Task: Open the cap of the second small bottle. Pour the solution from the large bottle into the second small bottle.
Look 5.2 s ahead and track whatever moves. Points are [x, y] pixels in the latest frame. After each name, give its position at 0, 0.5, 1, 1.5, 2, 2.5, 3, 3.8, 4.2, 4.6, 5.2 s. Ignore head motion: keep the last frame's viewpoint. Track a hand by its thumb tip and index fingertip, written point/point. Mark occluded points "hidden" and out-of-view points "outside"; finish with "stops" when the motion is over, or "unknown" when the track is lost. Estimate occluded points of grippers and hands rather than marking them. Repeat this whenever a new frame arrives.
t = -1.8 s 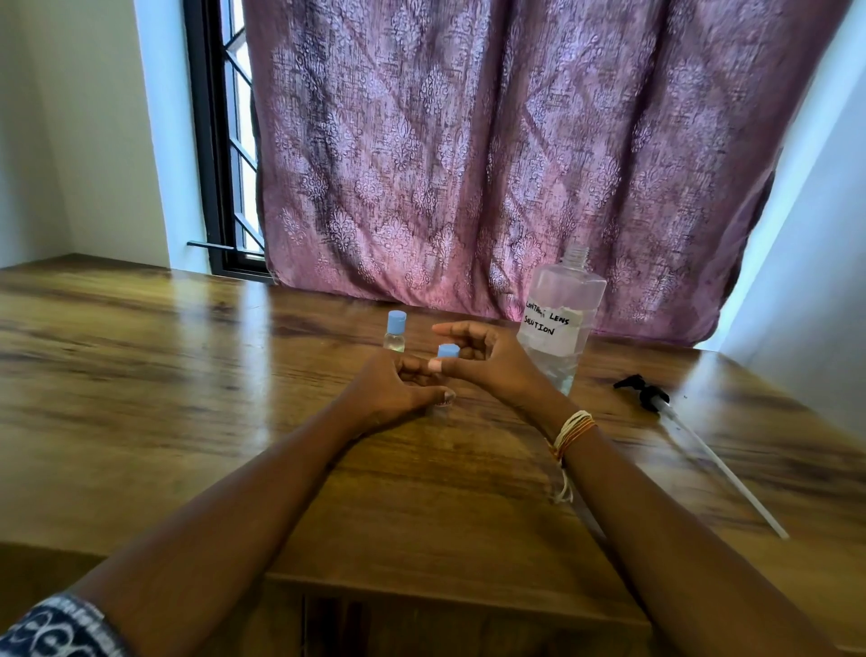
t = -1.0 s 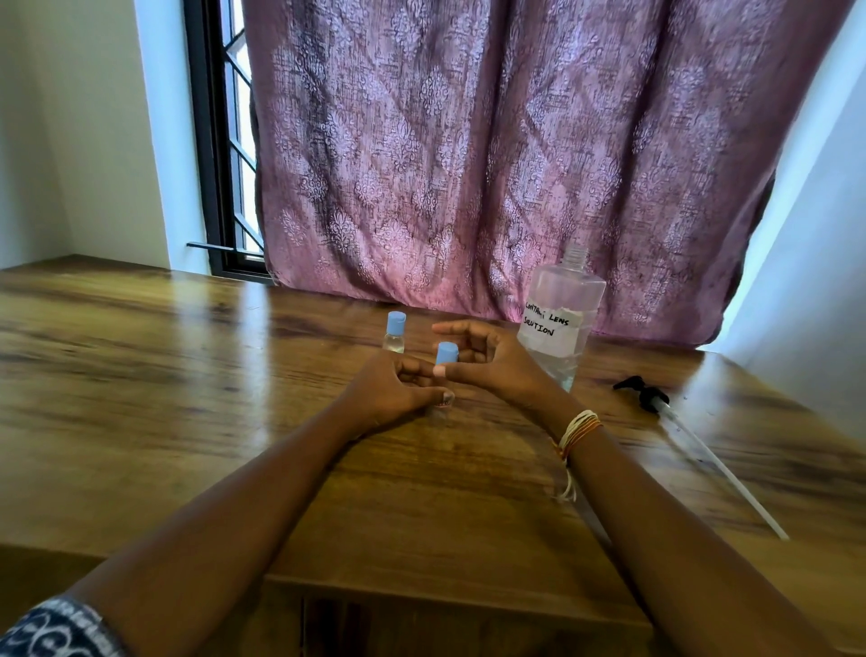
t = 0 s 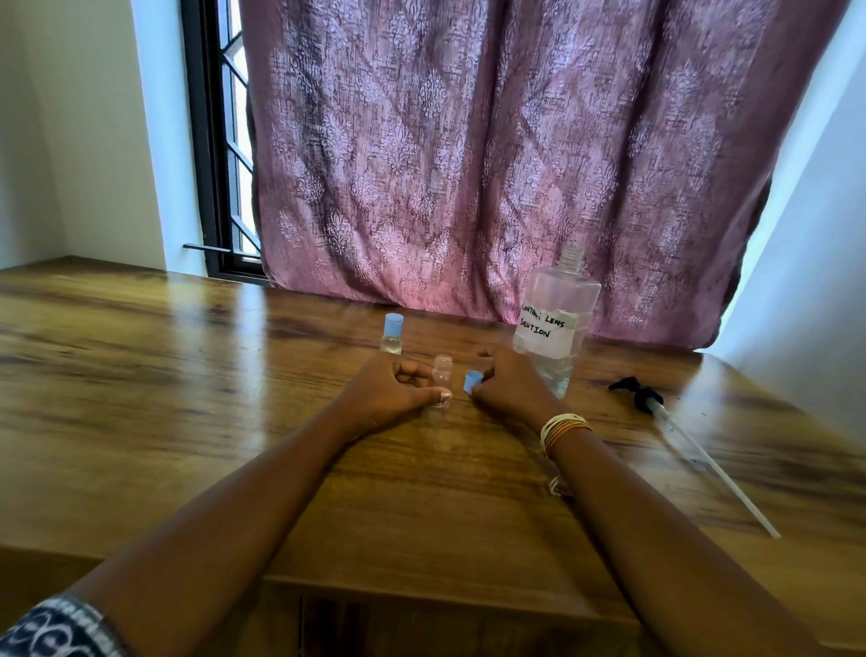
large clear bottle labeled contact lens solution: [553, 325] [553, 325] [557, 336] [537, 335] [514, 337] [512, 345] [510, 345] [512, 338] stops
left hand: [445, 396]/[443, 383] [443, 394]/[442, 383] [447, 395]/[443, 382] [456, 390]/[448, 369] [452, 373]/[453, 364] stops
right hand: [475, 390]/[479, 353] [541, 296]/[564, 302] [541, 307]/[575, 292] [505, 333]/[529, 280] [495, 369]/[493, 305] [484, 363]/[475, 315] [477, 360]/[470, 319] [481, 352]/[472, 313] stops

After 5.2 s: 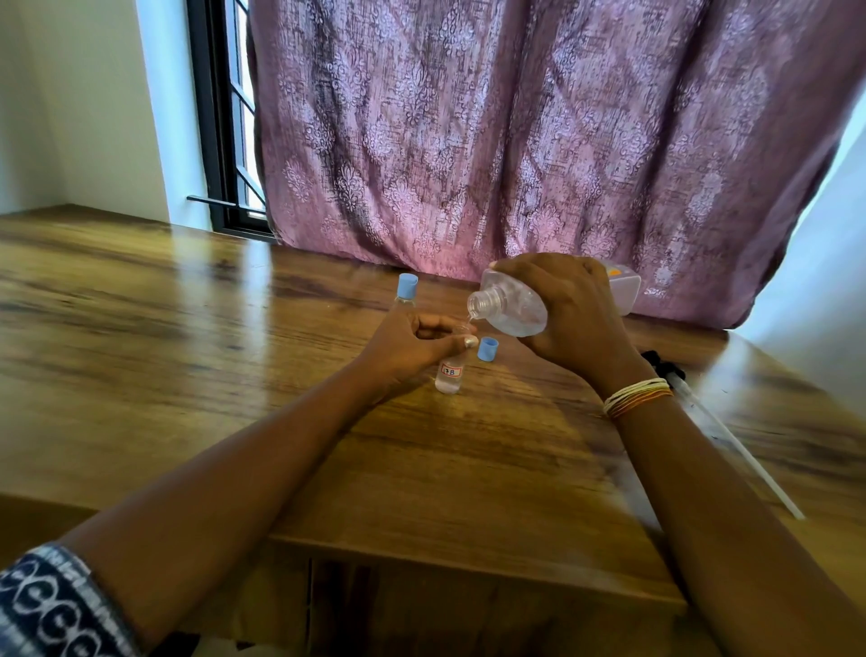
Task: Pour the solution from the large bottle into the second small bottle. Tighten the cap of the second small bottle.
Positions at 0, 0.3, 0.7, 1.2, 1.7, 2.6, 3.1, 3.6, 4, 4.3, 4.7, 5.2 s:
large clear bottle labeled contact lens solution: [543, 299] [544, 298] [543, 298] [543, 296] [543, 296] [544, 297] [539, 299] [545, 293] [579, 308] [569, 305] [569, 300] [577, 284]
right hand: [501, 313]/[497, 270] [501, 308]/[499, 269] [503, 310]/[500, 269] [504, 308]/[501, 267] [504, 310]/[501, 266] [502, 311]/[500, 266] [499, 312]/[496, 270] [519, 302]/[546, 242] [565, 284]/[593, 258] [553, 290]/[575, 261] [544, 351]/[547, 313] [547, 361]/[565, 356]

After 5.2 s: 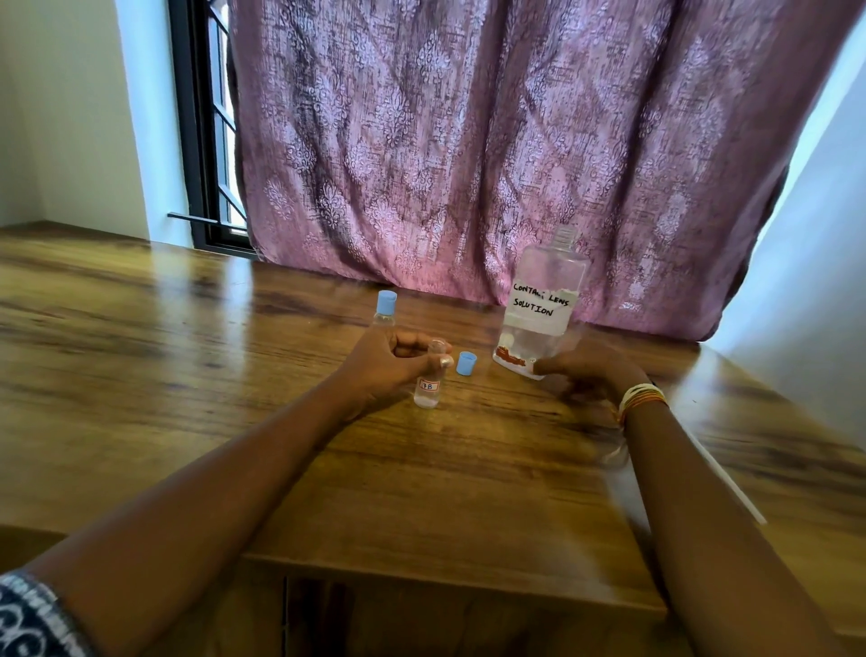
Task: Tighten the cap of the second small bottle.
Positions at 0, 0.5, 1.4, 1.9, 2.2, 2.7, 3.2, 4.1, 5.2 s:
small clear bottle: [429, 378] [429, 377] [431, 378] [431, 379] [431, 379] [430, 380] [430, 380] [432, 380] [416, 360]
light blue bottle cap: [465, 363] [465, 364] [439, 339] [439, 337] [440, 338] [440, 339] [439, 339] [442, 343] [423, 325]
left hand: [444, 362]/[447, 348] [447, 364]/[449, 351] [443, 374]/[446, 357] [443, 377]/[447, 362] [443, 377]/[445, 359] [439, 379]/[445, 361] [440, 379]/[445, 363] [445, 378]/[446, 362] [406, 346]/[395, 337]
right hand: [523, 374]/[541, 369] [475, 380]/[447, 350] [442, 345]/[438, 325] [432, 353]/[435, 309] [432, 348]/[433, 321] [421, 356]/[429, 307] [417, 353]/[423, 315] [436, 345]/[434, 321] [416, 390]/[422, 366]

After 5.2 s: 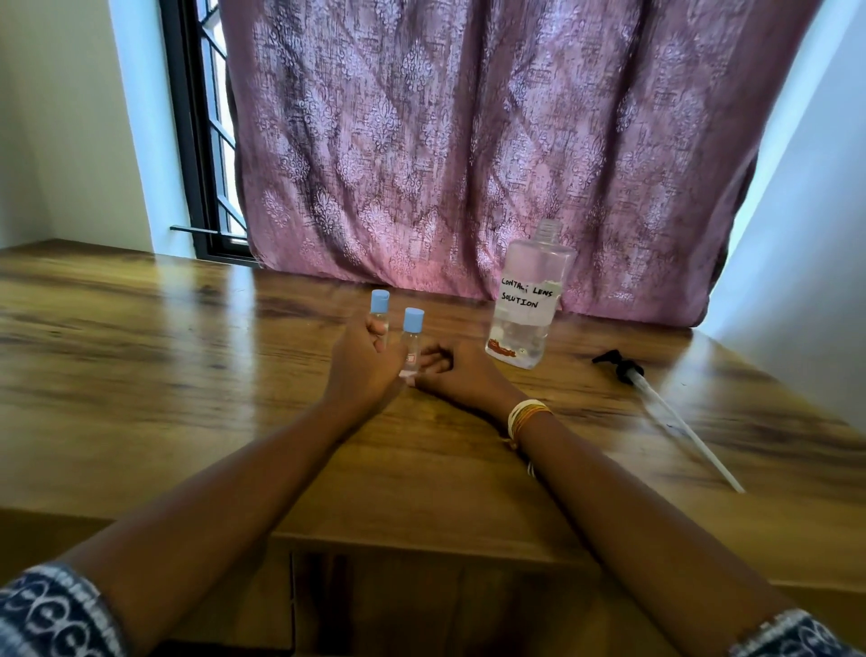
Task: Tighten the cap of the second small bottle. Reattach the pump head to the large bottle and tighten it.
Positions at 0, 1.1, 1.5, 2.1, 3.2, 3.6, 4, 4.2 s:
large clear bottle labeled contact lens solution: [529, 297] [533, 300] [522, 314] [455, 347] stops
black pump head with white tube: [631, 373] [597, 359] [594, 325] [634, 146] outside [503, 85] [473, 208] [472, 211]
left hand: [398, 341]/[388, 333] [572, 269]/[537, 242] [564, 285]/[547, 267] [505, 274]/[475, 287] [490, 261]/[477, 285] [498, 263]/[479, 290] [495, 265]/[488, 266] [496, 265]/[485, 268]
right hand: [410, 382]/[416, 360] [592, 377]/[599, 367] [584, 328]/[575, 325] [621, 132]/[625, 104] outside [478, 137]/[479, 113] [444, 245]/[472, 218] [452, 230]/[458, 212]

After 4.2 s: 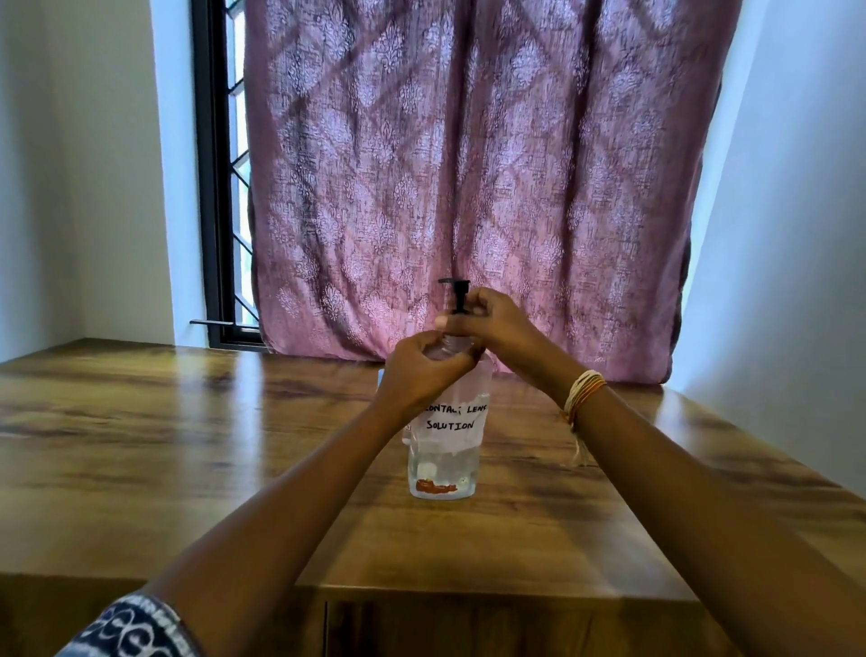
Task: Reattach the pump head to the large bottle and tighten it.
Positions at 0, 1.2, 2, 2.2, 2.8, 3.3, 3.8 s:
large clear bottle labeled contact lens solution: [449, 419] [449, 419] [448, 419] [449, 419] [453, 415] [467, 386] [460, 376]
black pump head with white tube: [459, 313] [460, 317] [460, 321] [460, 320] [462, 324] [476, 309] [469, 304]
left hand: [480, 349]/[471, 350] [481, 352]/[465, 350] [483, 352]/[465, 356] [481, 354]/[463, 354] [432, 450]/[405, 406] [408, 445]/[402, 440] [408, 438]/[400, 438]
right hand: [444, 324]/[448, 309] [444, 333]/[449, 314] [455, 339]/[452, 318] [451, 339]/[460, 314] [442, 459]/[460, 396] [450, 435]/[475, 392] [442, 438]/[469, 398]

